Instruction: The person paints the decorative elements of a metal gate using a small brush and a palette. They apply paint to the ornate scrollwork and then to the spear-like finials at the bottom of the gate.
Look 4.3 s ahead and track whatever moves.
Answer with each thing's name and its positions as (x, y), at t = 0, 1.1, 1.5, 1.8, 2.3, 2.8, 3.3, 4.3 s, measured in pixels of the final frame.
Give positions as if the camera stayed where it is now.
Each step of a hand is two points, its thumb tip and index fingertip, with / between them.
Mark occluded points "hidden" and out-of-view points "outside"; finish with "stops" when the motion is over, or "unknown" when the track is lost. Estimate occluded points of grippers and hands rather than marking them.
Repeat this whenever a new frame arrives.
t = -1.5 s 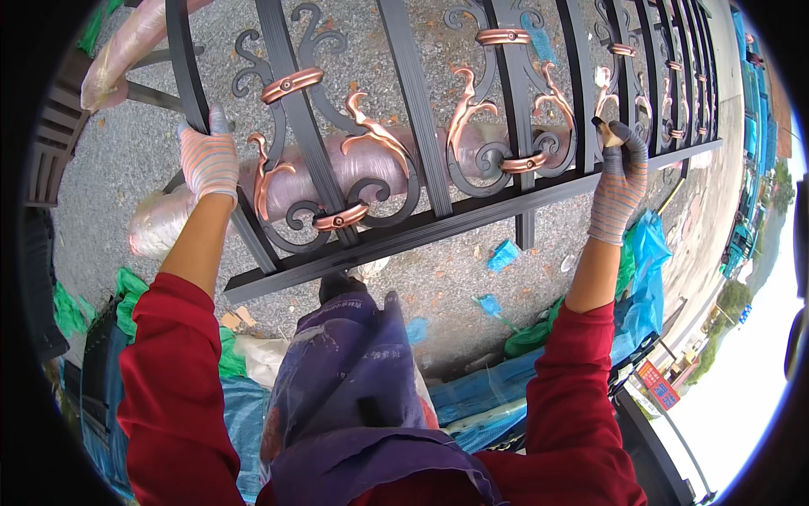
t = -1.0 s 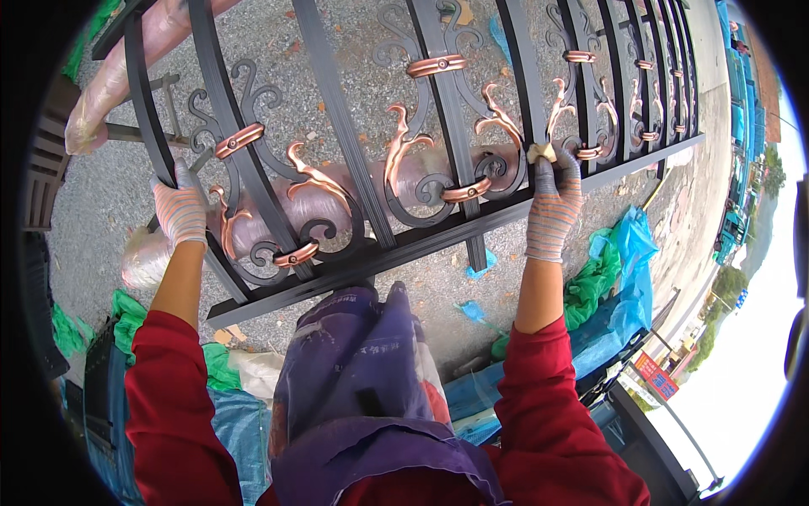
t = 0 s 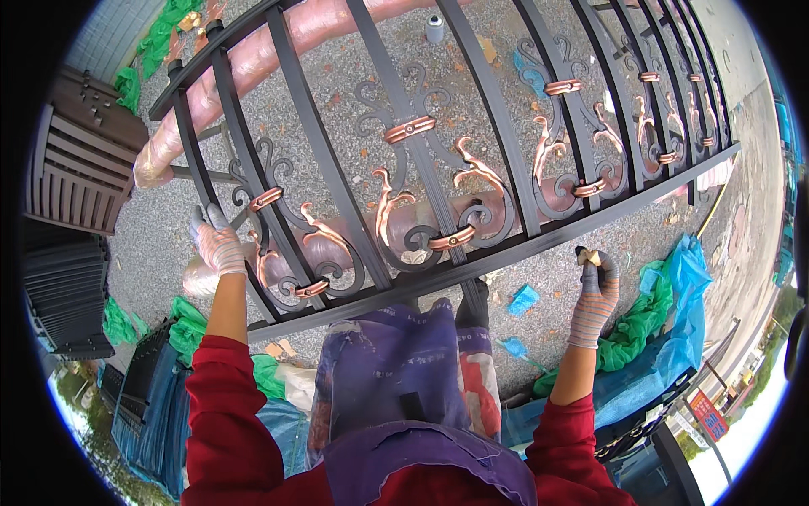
small tan brush with dark tip: (589, 257) (448, 104) (418, 110) (411, 119) (427, 104) (424, 104) (450, 90) (550, 147)
left hand: (213, 208)/(197, 208) (503, 157)/(487, 113) (513, 155)/(496, 124) (516, 158)/(498, 129) (507, 160)/(495, 130) (515, 159)/(496, 131) (509, 156)/(492, 115) (478, 147)/(472, 103)
right hand: (589, 266)/(595, 255) (465, 104)/(452, 86) (425, 111)/(413, 102) (422, 111)/(409, 104) (440, 101)/(424, 93) (436, 99)/(418, 93) (461, 84)/(448, 76) (565, 145)/(549, 138)

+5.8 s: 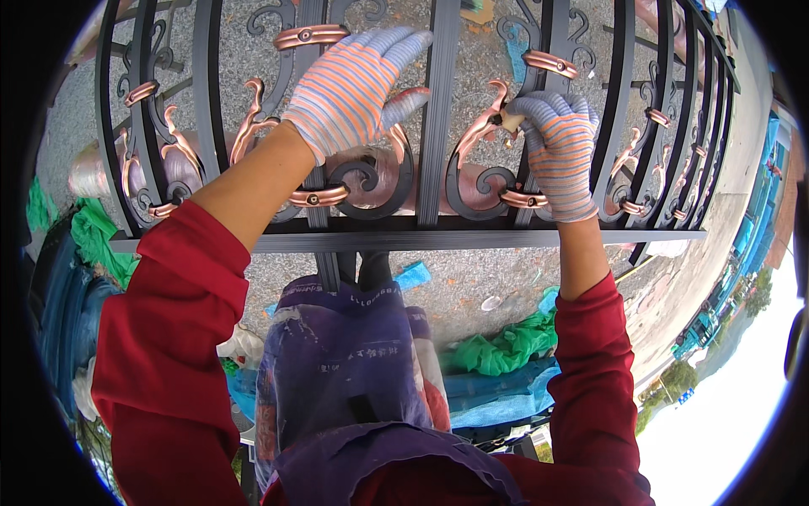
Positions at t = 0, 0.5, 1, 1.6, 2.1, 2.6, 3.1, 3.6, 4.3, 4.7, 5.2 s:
small tan brush with dark tip: (509, 120) (514, 123) (622, 183) (605, 195) (624, 253) (644, 223) (627, 157) (629, 158) (644, 156) (634, 146) (632, 146)
left hand: (413, 93)/(424, 33) (411, 92)/(424, 35) (413, 93)/(421, 35) (390, 76)/(404, 26) (587, 100)/(601, 60) (574, 97)/(602, 61) (582, 100)/(609, 64) (586, 102)/(600, 60) (583, 100)/(607, 64) stops
right hand: (531, 122)/(523, 108) (533, 126)/(523, 112) (623, 196)/(632, 182) (605, 202)/(611, 191) (625, 260)/(629, 253) (643, 231)/(650, 223) (637, 163)/(634, 151) (642, 161)/(635, 148) (651, 157)/(649, 150) (644, 145)/(642, 139) (643, 147)/(641, 140)

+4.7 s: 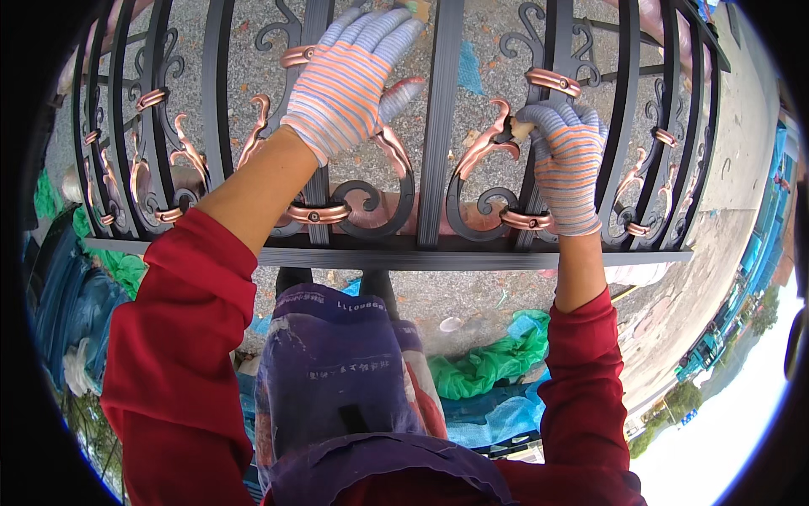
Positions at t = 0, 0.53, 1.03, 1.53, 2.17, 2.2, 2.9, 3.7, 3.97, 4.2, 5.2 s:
small tan brush with dark tip: (520, 129) (518, 130) (569, 140) (612, 197) (590, 159) (587, 158) (589, 163) (641, 209) (647, 252) (648, 235) (634, 176)
left hand: (411, 81)/(425, 23) (408, 81)/(424, 23) (405, 82)/(419, 23) (397, 88)/(411, 29) (392, 76)/(409, 25) (392, 76)/(409, 25) (394, 74)/(412, 26) (393, 72)/(405, 20) (525, 118)/(538, 65) (603, 141)/(624, 107) (592, 147)/(611, 108)
right hand: (541, 126)/(532, 117) (540, 130)/(530, 119) (575, 148)/(580, 135) (613, 204)/(617, 193) (590, 166)/(595, 155) (588, 165)/(593, 154) (592, 168)/(597, 158) (640, 220)/(647, 206) (645, 259)/(651, 250) (648, 244)/(655, 235) (642, 177)/(641, 171)

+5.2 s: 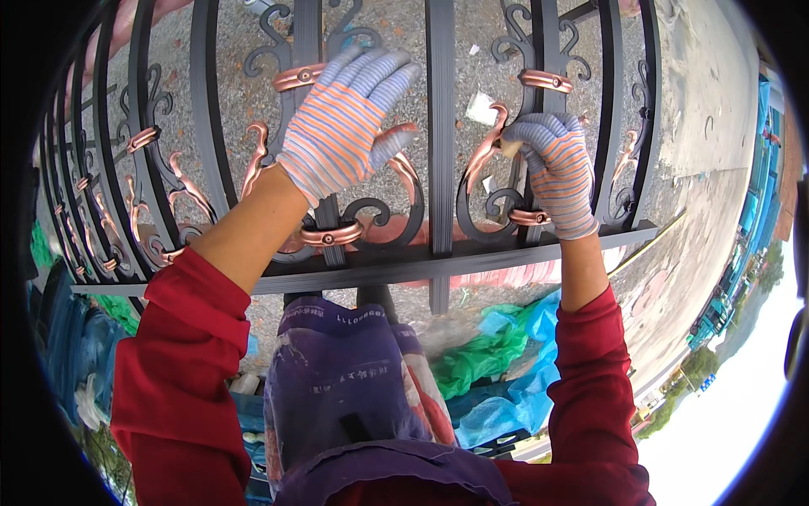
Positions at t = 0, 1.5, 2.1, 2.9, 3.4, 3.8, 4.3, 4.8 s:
small tan brush with dark tip: (508, 145) (520, 154) (616, 203) (586, 148) (564, 153) (576, 148) (555, 153) (578, 150)
left hand: (408, 126)/(417, 67) (402, 125)/(419, 68) (391, 131)/(409, 77) (374, 128)/(403, 77) (381, 128)/(407, 78) stops
right hand: (525, 144)/(515, 136) (529, 151)/(527, 143) (619, 211)/(624, 203) (592, 153)/(595, 144) (576, 155)/(578, 143) (587, 156)/(583, 137) (580, 153)/(568, 136) (585, 155)/(586, 144)

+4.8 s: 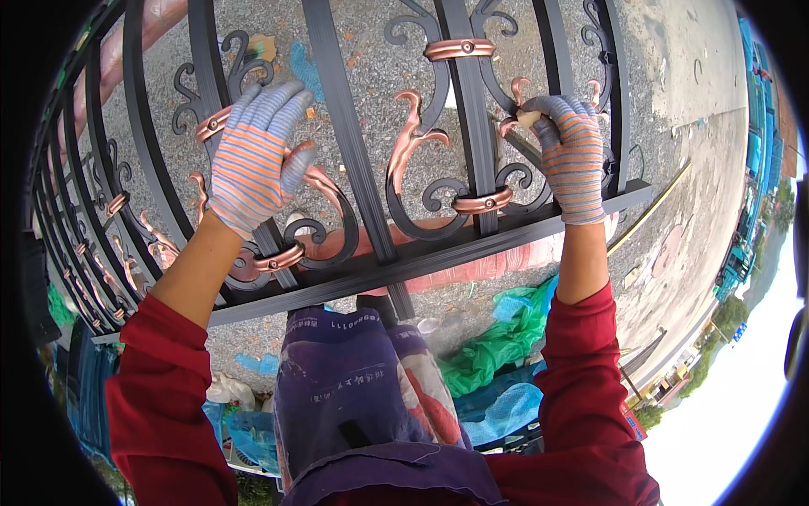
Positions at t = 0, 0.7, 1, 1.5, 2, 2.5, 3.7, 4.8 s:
small tan brush with dark tip: (527, 118) (518, 103) (511, 113) (599, 133) (601, 109) (601, 110) (596, 114) (630, 97)
right hand: (537, 121)/(534, 108) (527, 108)/(525, 93) (522, 115)/(519, 102) (601, 142)/(604, 131) (607, 114)/(606, 104) (616, 117)/(609, 105) (606, 119)/(600, 107) (635, 103)/(633, 92)

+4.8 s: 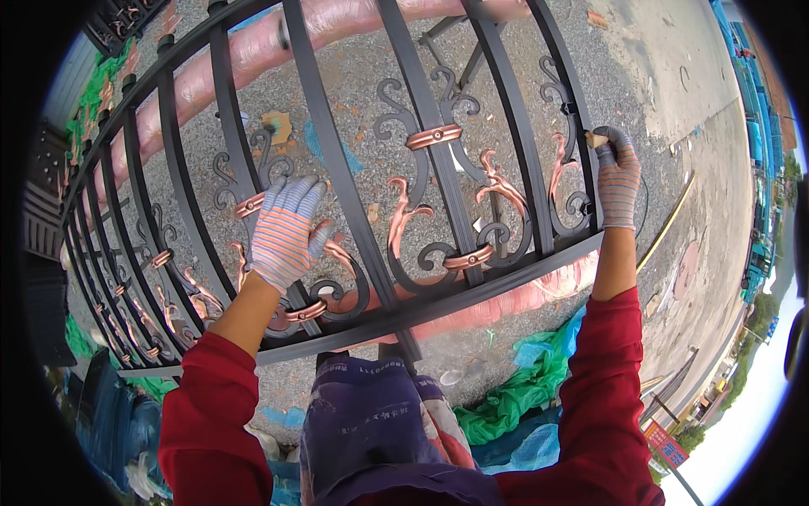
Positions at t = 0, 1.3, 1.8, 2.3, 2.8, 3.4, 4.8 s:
small tan brush with dark tip: (595, 139) (625, 171) (435, 388) (387, 388) (487, 379) (357, 338) (150, 292)
left hand: (326, 226)/(321, 187) (322, 220)/(318, 187) (346, 224)/(331, 190) (261, 393)/(262, 383) (235, 372)/(238, 365) (193, 376)/(196, 373) (195, 365)/(194, 359)
right hand: (601, 143)/(597, 133) (628, 180)/(628, 168) (442, 393)/(439, 386) (397, 400)/(395, 397) (488, 382)/(491, 380) (366, 345)/(363, 344) (151, 297)/(150, 288)

